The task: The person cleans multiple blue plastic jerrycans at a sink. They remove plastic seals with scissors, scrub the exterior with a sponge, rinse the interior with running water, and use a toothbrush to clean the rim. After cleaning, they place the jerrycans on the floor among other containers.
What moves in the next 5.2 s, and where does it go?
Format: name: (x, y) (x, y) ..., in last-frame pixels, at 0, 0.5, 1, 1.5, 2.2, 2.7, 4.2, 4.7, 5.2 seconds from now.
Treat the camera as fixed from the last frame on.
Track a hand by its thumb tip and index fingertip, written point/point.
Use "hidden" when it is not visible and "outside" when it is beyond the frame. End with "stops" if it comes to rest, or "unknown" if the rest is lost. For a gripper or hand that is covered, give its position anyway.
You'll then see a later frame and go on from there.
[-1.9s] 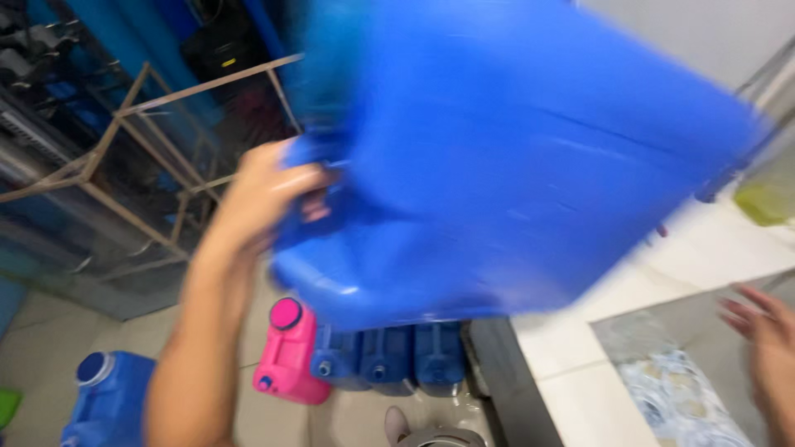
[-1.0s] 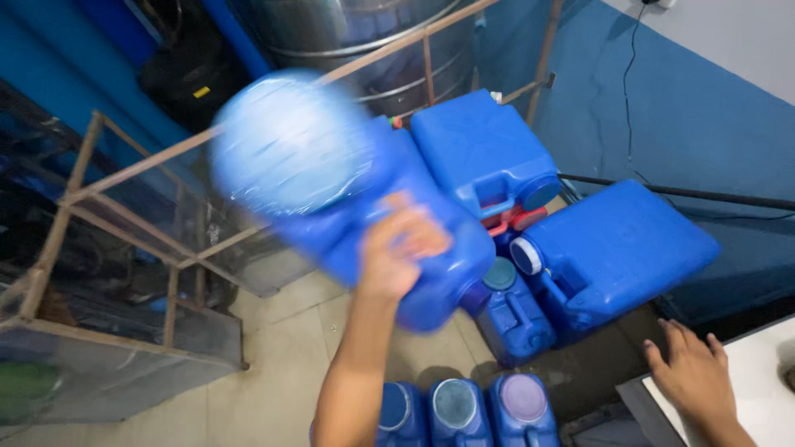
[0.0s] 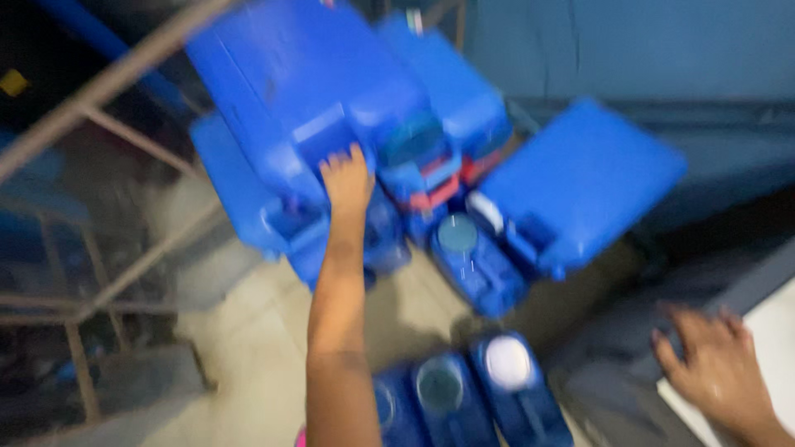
blue jerrycan with teal cap: (311, 106) (340, 164) (340, 164) (340, 164) hidden hidden hidden hidden hidden
blue jerrycan with purple lid: (522, 397) (521, 398) (532, 432) outside hidden outside outside outside outside
purple round lid: (508, 363) (505, 361) (490, 361) outside hidden outside outside outside outside
left hand: (373, 169)/(354, 140) (533, 395)/(511, 382) (514, 380)/(510, 380) (464, 426)/(462, 421) outside outside outside outside outside
right hand: (656, 338)/(666, 305) (670, 333)/(674, 302) (644, 274)/(636, 246) outside outside outside outside outside outside

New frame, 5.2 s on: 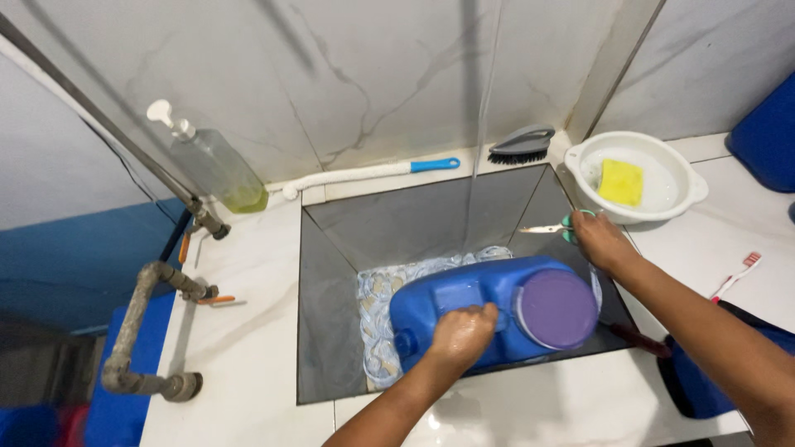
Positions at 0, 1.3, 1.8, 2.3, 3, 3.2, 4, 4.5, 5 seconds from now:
blue jerrycan with purple lid: (484, 313) (421, 294) (414, 304) (452, 289) (453, 299) (438, 294) (417, 284) (412, 303) (425, 301)
purple round lid: (556, 308) (398, 223) (395, 272) (493, 240) (507, 241) (449, 229) (353, 224) (349, 240) (387, 245)
scissors with mint green handles: (559, 228) (521, 208) (662, 270) stops
yellow sponge: (620, 183) (620, 183) (620, 183) (558, 170) (483, 184) (462, 188) (403, 308) (471, 256) (425, 214)
left hand: (479, 320)/(481, 317) (381, 280)/(378, 278) (360, 303)/(352, 287) (449, 278)/(432, 268) (466, 278)/(437, 268) (429, 271)/(402, 271) (363, 254)/(353, 273) (353, 276)/(346, 294) (366, 280)/(361, 295)
right hand: (580, 234)/(577, 223) (503, 218)/(519, 202) (615, 253)/(618, 256) (546, 190)/(550, 173) (454, 237)/(455, 231) (463, 187)/(455, 186) (407, 318)/(402, 298) (451, 255)/(452, 258) (430, 217)/(424, 211)

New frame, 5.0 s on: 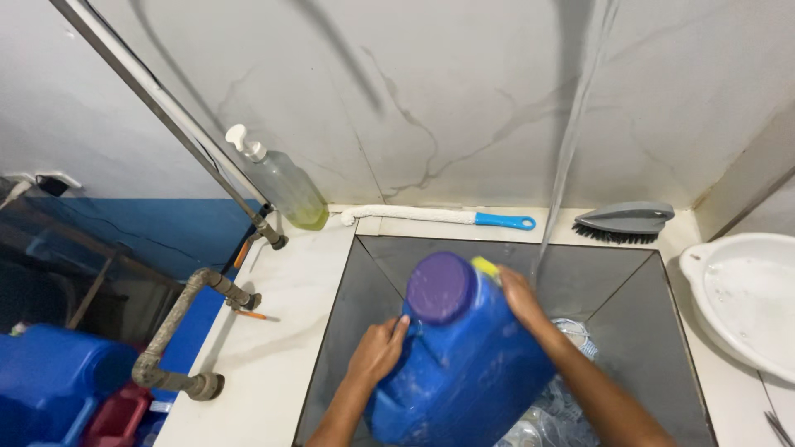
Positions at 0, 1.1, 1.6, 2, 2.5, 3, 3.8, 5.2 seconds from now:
blue jerrycan with purple lid: (466, 360) (468, 358) (464, 358) (447, 360) (456, 350) (475, 344) (506, 339) (520, 339)
purple round lid: (440, 287) (410, 405) (369, 390) (378, 393) (399, 384) (406, 371) (480, 364) (581, 272)
yellow sponge: (486, 267) (473, 246) (476, 258) (469, 320) (479, 320) (603, 273) (758, 305) (758, 305)
left hand: (407, 320)/(401, 331) (435, 314)/(426, 301) (439, 331)/(432, 312) (401, 297)/(393, 301) (418, 286)/(406, 284) (454, 279)/(439, 261) (526, 270)/(513, 236) (530, 295)/(516, 282)
right hand: (497, 264)/(493, 255) (454, 238)/(461, 254) (486, 256)/(474, 254) (455, 336)/(473, 310) (469, 341)/(482, 316) (621, 282)/(614, 267) (522, 221)/(511, 234) (536, 226)/(582, 210)

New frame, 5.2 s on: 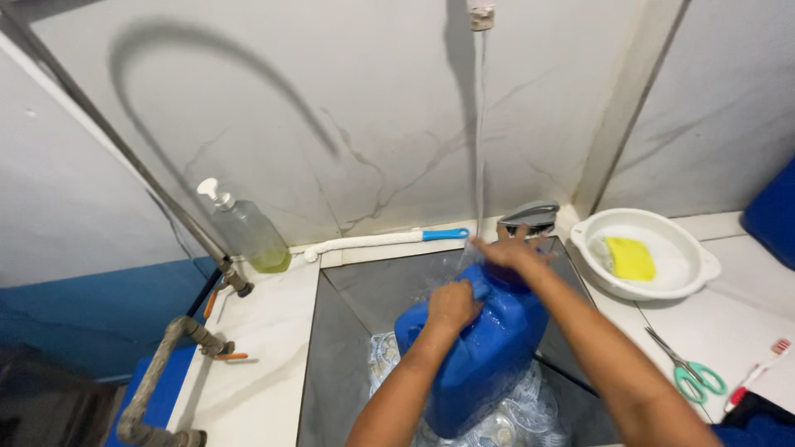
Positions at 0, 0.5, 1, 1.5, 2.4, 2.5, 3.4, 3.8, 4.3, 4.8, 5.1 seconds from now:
blue jerrycan with purple lid: (478, 341) (470, 344) (491, 350) (470, 352) (455, 342) (458, 342) (467, 342) (468, 343) (465, 342) (464, 349) (465, 341)
purple round lid: (512, 266) (536, 321) (553, 325) (602, 330) (758, 342) stops
red and white toothbrush: (754, 376) (754, 376) (754, 376) (754, 376) (712, 354) (690, 343) (493, 306) (524, 261) (589, 311) (681, 344) (681, 344)
left hand: (478, 300)/(464, 292) (456, 318)/(452, 307) (483, 321)/(479, 315) (455, 332)/(450, 319) (431, 310)/(424, 307) (435, 305)/(429, 304) (449, 309)/(444, 306) (455, 332)/(448, 325) (439, 309)/(436, 306) (458, 324)/(450, 319) (461, 330)/(454, 324)
right hand: (471, 239)/(502, 223) (490, 345)/(486, 334) (501, 301)/(517, 302) (586, 354)/(563, 293) (705, 368)/(704, 393) (693, 363)/(694, 368) (515, 345)/(499, 308) (525, 268)/(517, 261) (617, 340)/(598, 318) (492, 232)/(474, 235) (476, 212)/(466, 213)

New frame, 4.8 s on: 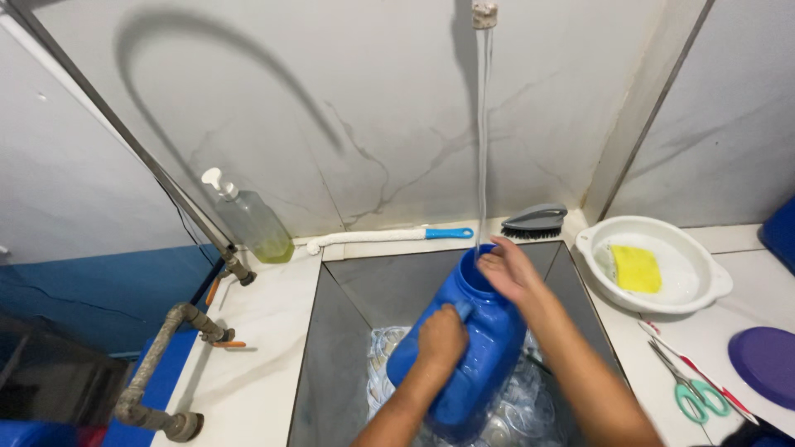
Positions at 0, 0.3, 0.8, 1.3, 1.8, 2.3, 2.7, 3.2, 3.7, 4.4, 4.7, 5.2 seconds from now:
blue jerrycan with purple lid: (462, 348) (464, 339) (454, 343) (492, 336) (492, 312) (446, 270) (373, 262) (370, 261) (383, 262) (468, 266) (508, 275) (495, 268)
left hand: (458, 322)/(450, 317) (461, 329)/(454, 322) (438, 312)/(423, 308) (483, 277)/(470, 279) (406, 327)/(411, 335) (351, 328)/(376, 324) (245, 336)/(271, 333) (241, 336)/(268, 328) (256, 340)/(276, 333) (218, 207)/(226, 192) (228, 303)/(231, 305) (204, 297)/(195, 294)
right hand: (497, 232)/(478, 234) (481, 211)/(472, 212) (475, 241)/(473, 253) (480, 222)/(473, 228) (482, 296)/(483, 259) (476, 158)/(497, 130) (466, 164)/(483, 142) (465, 165)/(475, 154) (463, 164)/(474, 154) (482, 296)/(477, 291) (491, 307)/(486, 302) (494, 309)/(488, 305)

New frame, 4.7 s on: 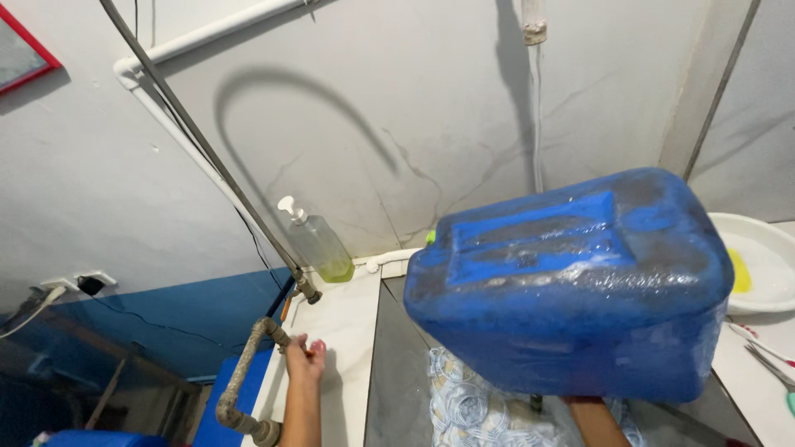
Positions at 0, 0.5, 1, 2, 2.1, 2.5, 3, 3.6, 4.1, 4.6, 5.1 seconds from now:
blue jerrycan with purple lid: (569, 288) (554, 282) (543, 279) (497, 236) (526, 243) (532, 314) (538, 352) (525, 359) (467, 373) (417, 373) (457, 371)
purple round lid: outside outside outside outside outside outside outside outside (772, 253) (512, 255) (535, 243)
left hand: (295, 322)/(297, 325) (275, 317)/(266, 315) (284, 322)/(260, 318) (369, 313)/(390, 293) (356, 319)/(353, 316) (513, 303)/(509, 267) (517, 316)/(510, 300) (509, 348)/(504, 339) (427, 364)/(416, 359) (350, 358)/(324, 376) (411, 358)/(392, 372)
right hand: (554, 322)/(547, 318) (557, 324)/(549, 321) (553, 325)/(544, 322) (584, 279)/(567, 274) (643, 283)/(627, 276) (560, 284)/(563, 251) (533, 243)/(535, 253) outside (784, 273)/(739, 254) (509, 250)/(504, 249) (542, 272)/(526, 266)

